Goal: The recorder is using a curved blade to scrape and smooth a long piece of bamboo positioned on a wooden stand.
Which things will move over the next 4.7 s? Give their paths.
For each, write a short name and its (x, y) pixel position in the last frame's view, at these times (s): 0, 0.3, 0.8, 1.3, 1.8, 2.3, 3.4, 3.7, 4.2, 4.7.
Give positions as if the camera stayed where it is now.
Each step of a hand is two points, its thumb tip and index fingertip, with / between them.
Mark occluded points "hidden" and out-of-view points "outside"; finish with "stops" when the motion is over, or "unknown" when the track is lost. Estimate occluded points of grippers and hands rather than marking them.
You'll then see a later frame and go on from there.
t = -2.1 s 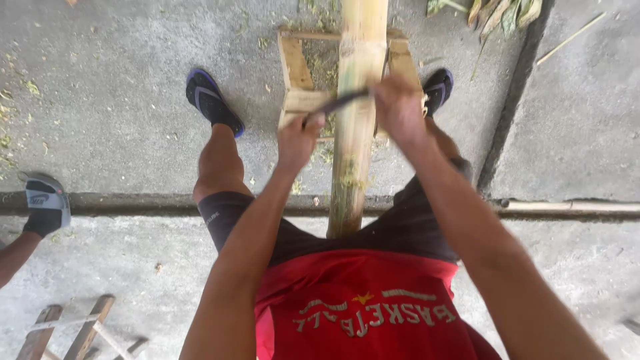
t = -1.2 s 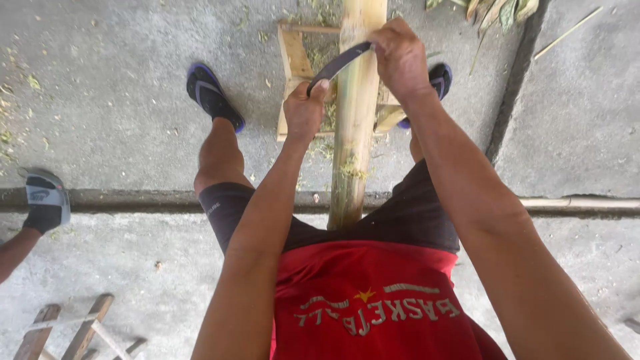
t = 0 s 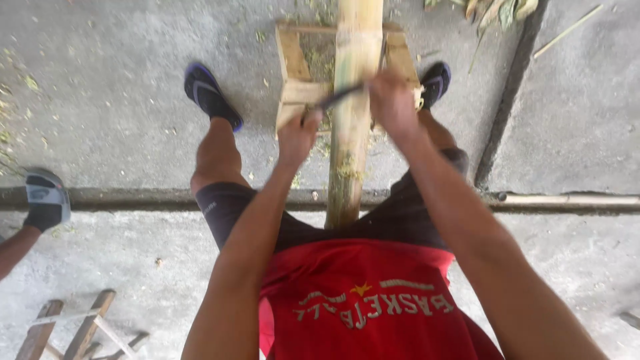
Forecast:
curved knife with dark handle: (333, 100) (335, 90) (330, 113) (328, 140) (334, 144) (337, 112) (334, 110) (338, 135) (273, 117) (235, 155)
left hand: (318, 116)/(313, 130) (324, 102)/(321, 109) (316, 124)/(312, 130) (319, 147)/(312, 159) (323, 150)/(315, 158) (325, 129)/(316, 141) (324, 124)/(317, 138) (324, 144)/(314, 151) (282, 134)/(281, 141) (249, 172)/(250, 174)
right hand: (375, 85)/(363, 82) (378, 79)/(377, 77) (372, 101)/(367, 104) (368, 133)/(364, 130) (375, 140)/(371, 139) (380, 110)/(379, 113) (380, 112)/(381, 122) (375, 142)/(375, 141) (355, 145)/(364, 131) (348, 159)/(347, 157)

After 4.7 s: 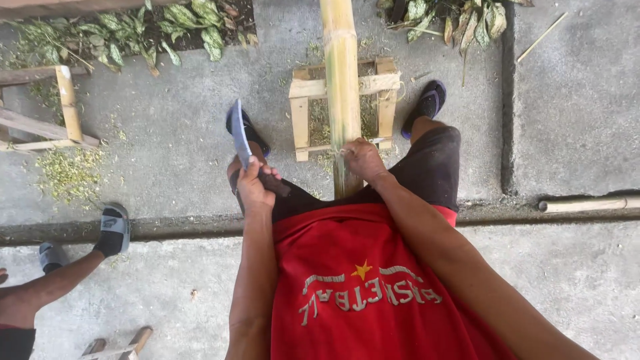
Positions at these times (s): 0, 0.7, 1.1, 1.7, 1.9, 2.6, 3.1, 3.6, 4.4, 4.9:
curved knife with dark handle: (242, 145) (281, 136) (304, 130) (267, 123) (268, 114) (264, 111) (277, 121) (287, 127) (285, 132) (287, 134)
left hand: (253, 158)/(255, 163) (281, 145)/(285, 153) (301, 143)/(303, 151) (266, 138)/(271, 147) (268, 133)/(273, 141) (264, 124)/(269, 132) (275, 135)/(279, 141) (285, 142)/(287, 150) (285, 146)/(287, 152) (286, 148)/(289, 155)
right hand: (341, 154)/(341, 155) (356, 153)/(359, 157) (350, 153)/(352, 160) (364, 128)/(374, 118) (329, 107)/(356, 75) outside (327, 136)/(317, 130) (348, 167)/(352, 164) (342, 165)/(349, 173) (315, 170)/(324, 178)

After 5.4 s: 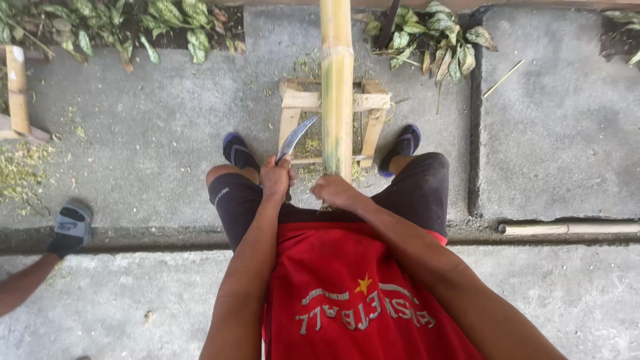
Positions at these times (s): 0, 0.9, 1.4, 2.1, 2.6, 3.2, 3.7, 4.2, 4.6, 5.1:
curved knife with dark handle: (291, 141) (292, 134) (287, 124) (291, 126) (294, 128) (339, 128) (343, 84) (335, 59) (335, 56) (335, 62)
long thick bamboo pole: (337, 102) (337, 102) (339, 109) (339, 110) (346, 110) (344, 99) (341, 106) (342, 105) (344, 106) (347, 125)
left hand: (289, 157)/(290, 163) (291, 152)/(292, 157) (288, 146)/(288, 150) (296, 147)/(295, 150) (298, 153)/(298, 154) (325, 145)/(323, 130) (320, 84)/(322, 83) (314, 68)/(311, 68) (319, 75)/(319, 72) (324, 76)/(323, 84)
right hand: (316, 183)/(325, 189) (347, 165)/(362, 155) (331, 166)/(342, 150) (327, 163)/(352, 148) (340, 150)/(340, 144) (328, 131)/(363, 120) (331, 128)/(364, 118) (332, 130)/(365, 119) (333, 132)/(365, 122) (369, 67)/(368, 55)

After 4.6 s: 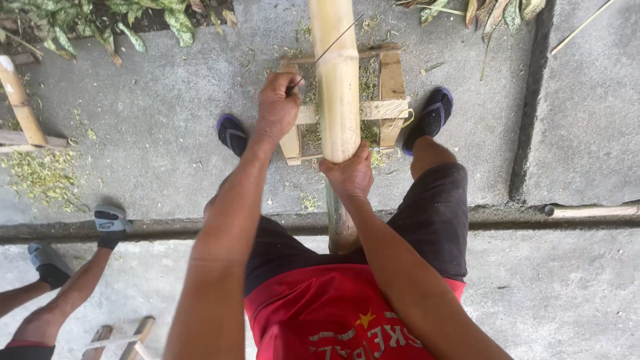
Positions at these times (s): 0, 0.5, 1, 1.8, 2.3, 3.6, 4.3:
curved knife with dark handle: (320, 57) (317, 75) (321, 74) (319, 92) (310, 100) (321, 99) (328, 114)
long thick bamboo pole: (339, 118) (345, 139) stops
left hand: (301, 88)/(300, 83) (302, 98)/(304, 105) (308, 91)/(301, 102) (302, 107)/(300, 117) (297, 117)/(293, 127) (302, 120)/(293, 120) (312, 134)/(306, 127)
right hand: (322, 164)/(365, 140) (365, 76)/(364, 58) (362, 58)/(362, 64) (361, 78)/(365, 84) (350, 81)/(350, 81) (359, 81)/(360, 82) (367, 93)/(368, 99)

